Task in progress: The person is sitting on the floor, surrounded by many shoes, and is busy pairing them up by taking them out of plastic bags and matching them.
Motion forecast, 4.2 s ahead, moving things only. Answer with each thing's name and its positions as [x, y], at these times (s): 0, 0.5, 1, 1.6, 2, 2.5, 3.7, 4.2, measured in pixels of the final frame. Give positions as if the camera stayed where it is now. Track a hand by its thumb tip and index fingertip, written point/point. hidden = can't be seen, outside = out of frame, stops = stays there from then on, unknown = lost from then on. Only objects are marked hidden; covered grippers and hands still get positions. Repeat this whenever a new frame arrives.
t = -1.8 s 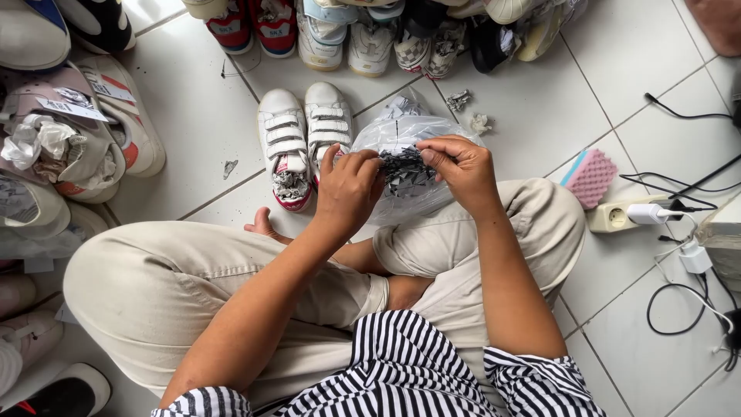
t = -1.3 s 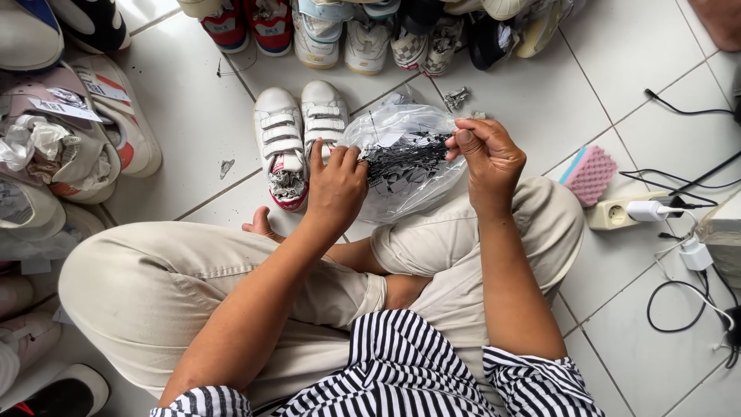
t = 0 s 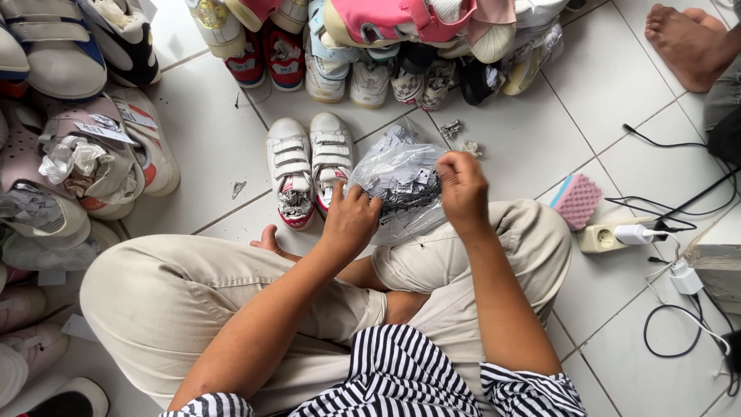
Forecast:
clear plastic bag of tags and fasteners: [403, 191] [408, 192] [419, 190] [409, 191] [409, 189] [423, 185] [431, 188] [431, 188]
thin black tag fastener string: hidden hidden [404, 180] [367, 183] [333, 162] [328, 164] [368, 190] hidden
left hand: [372, 211]/[370, 210] [378, 223]/[374, 209] [396, 189]/[395, 173] [356, 169]/[351, 172] [323, 155]/[324, 161] [321, 147]/[328, 158] [361, 187]/[354, 186] [313, 162]/[306, 165]
right hand: [439, 160]/[440, 162] [453, 156]/[452, 159] [414, 175]/[414, 177] [408, 182]/[413, 180] [415, 184]/[414, 185] [413, 184]/[413, 173] [373, 195]/[378, 191] [376, 193]/[380, 192]

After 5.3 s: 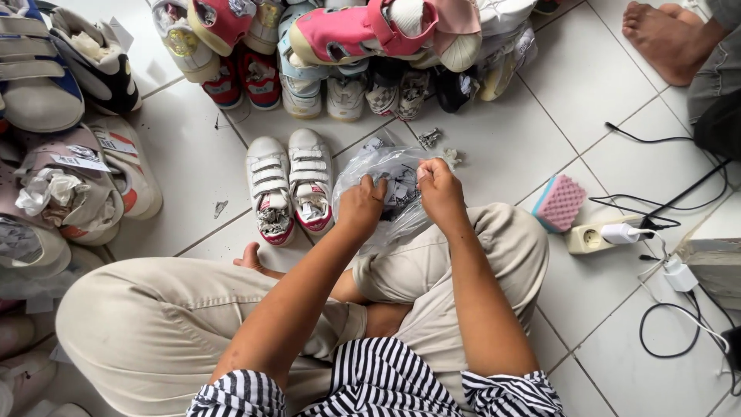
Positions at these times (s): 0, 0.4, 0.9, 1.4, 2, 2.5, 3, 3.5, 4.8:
clear plastic bag of tags and fasteners: [388, 195] [392, 191] [391, 197] [389, 197] [389, 190] [392, 192] [392, 196] [394, 200] [406, 189]
small white paper tag: hidden hidden hidden [393, 205] [395, 193] [398, 181] [385, 173] [341, 192] [344, 215]
left hand: [369, 200]/[381, 182] [389, 215]/[397, 212] [378, 204]/[382, 191] [382, 205]/[379, 199] [395, 196]/[387, 192] [389, 192]/[387, 177] [383, 169]/[388, 162] [325, 175]/[354, 178] [337, 212]/[342, 207]
right hand: [424, 171]/[420, 173] [421, 174]/[417, 176] [424, 175]/[419, 181] [420, 177]/[417, 182] [422, 171]/[418, 175] [420, 171]/[415, 176] [422, 167]/[418, 172] [399, 175]/[397, 178] [350, 213]/[353, 212]

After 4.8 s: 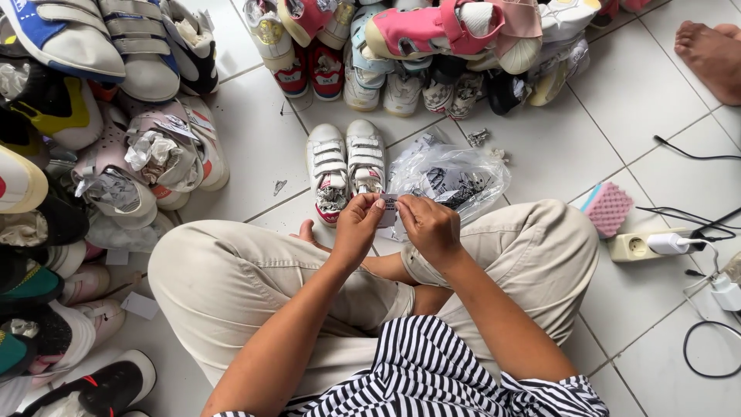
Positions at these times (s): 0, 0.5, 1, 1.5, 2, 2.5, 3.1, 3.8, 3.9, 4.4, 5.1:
small white paper tag: [389, 204] [390, 206] [393, 211] [371, 202] [352, 189] [378, 204] hidden hidden hidden hidden hidden
thin black tag fastener string: [391, 200] [394, 201] [393, 200] [387, 202] [393, 193] [382, 194] [374, 188] [351, 174] [353, 169] [346, 162] [355, 207]
left hand: [381, 201]/[386, 197] [386, 204]/[388, 202] [378, 194]/[389, 197] [357, 189]/[365, 192] [336, 179]/[346, 183] [375, 199]/[377, 205] [345, 183]/[351, 188] [349, 158]/[352, 160] [345, 156]/[351, 160] [336, 149]/[341, 150] [332, 170]/[335, 162]
right hand: [397, 201]/[399, 200] [400, 207]/[400, 210] [401, 204]/[399, 205] [401, 204]/[402, 206] [422, 196]/[422, 202] [401, 207]/[388, 196] [404, 195]/[393, 193] [354, 180]/[352, 180] [355, 178]/[354, 178] [347, 172]/[351, 175] [350, 191]/[356, 195]

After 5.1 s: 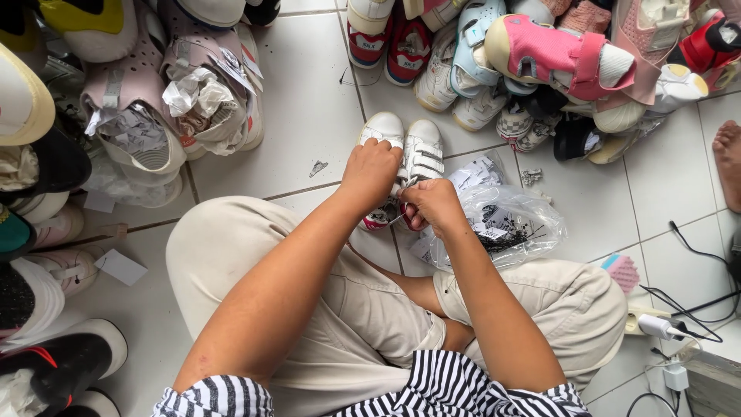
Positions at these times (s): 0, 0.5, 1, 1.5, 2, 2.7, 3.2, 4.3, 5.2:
white velcro sneaker with red heel: [380, 168] [368, 183] stops
thin black tag fastener string: [399, 213] [396, 205] [393, 198] [390, 190] [403, 166] [409, 171] [410, 168] stops
left hand: [389, 167]/[394, 159] [387, 172]/[391, 175] [388, 166]/[393, 166] [390, 171]/[389, 169] [400, 159]/[397, 159] [400, 170]/[401, 169] [405, 170]/[404, 169] [406, 165]/[399, 169] [402, 163]/[396, 170]
right hand: [399, 194]/[404, 201] [401, 189]/[403, 197] [401, 191]/[404, 193] [401, 190]/[400, 191] [416, 183]/[410, 171] [418, 178]/[416, 169] [415, 173]/[415, 164] stops

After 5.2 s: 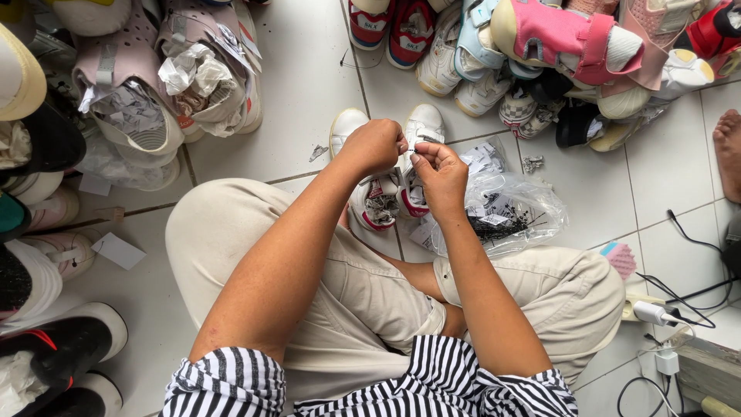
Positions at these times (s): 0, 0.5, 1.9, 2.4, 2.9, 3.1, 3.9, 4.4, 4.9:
white velcro sneaker with red heel: [366, 170] [366, 170] [362, 170] [378, 163] [370, 161] [373, 163] outside outside [65, 1]
white velcro sneaker with red heel: [421, 156] [421, 156] [421, 156] [425, 159] [416, 161] [416, 164] outside outside outside
left hand: [404, 148]/[398, 155] [403, 149]/[396, 156] [393, 142]/[392, 147] [390, 190]/[361, 155] [384, 187]/[347, 178] [392, 192]/[361, 186] outside outside [378, 145]/[350, 107]
right hand: [413, 155]/[417, 145] [409, 152]/[411, 144] [413, 154]/[414, 142] [402, 209]/[418, 178] [393, 209]/[429, 176] [399, 209]/[439, 170] outside outside [444, 206]/[440, 187]

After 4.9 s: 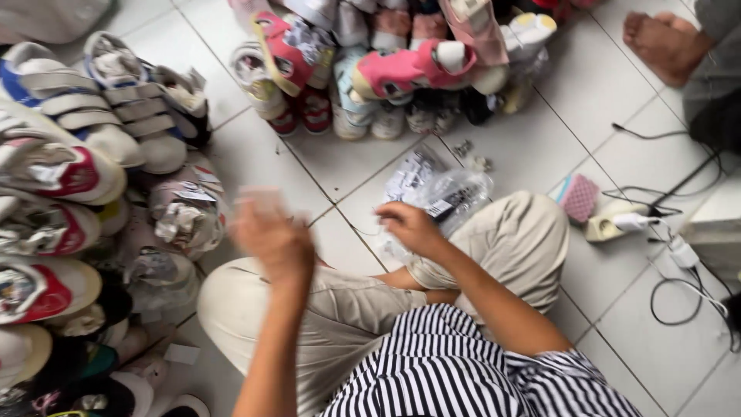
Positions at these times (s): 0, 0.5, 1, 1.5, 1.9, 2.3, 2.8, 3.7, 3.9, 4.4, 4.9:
clear plastic bag of tags and fasteners: [449, 203] [431, 220] [425, 232] [411, 232] [411, 232] [420, 225] [406, 228] stops
small white paper tag: hidden hidden [427, 227] [425, 229] [424, 231] [415, 230] [439, 218] [418, 234] stops
left hand: [298, 209]/[264, 196] [382, 231]/[390, 216] [380, 238]/[386, 224] [368, 248]/[373, 227] [374, 239]/[380, 223] [404, 233]/[399, 234] [389, 241]/[390, 235] [406, 244]/[400, 224] [410, 246]/[411, 234] [403, 246]/[406, 241] [342, 218]/[346, 217]
right hand: [384, 222]/[374, 210] [428, 238]/[432, 231] [438, 233]/[429, 223] [423, 229]/[417, 226] [426, 228]/[418, 219] [424, 231]/[413, 224] [444, 216]/[448, 224] [421, 233]/[426, 239] [418, 238]/[424, 244] [418, 238]/[424, 243] [426, 237]/[432, 244]

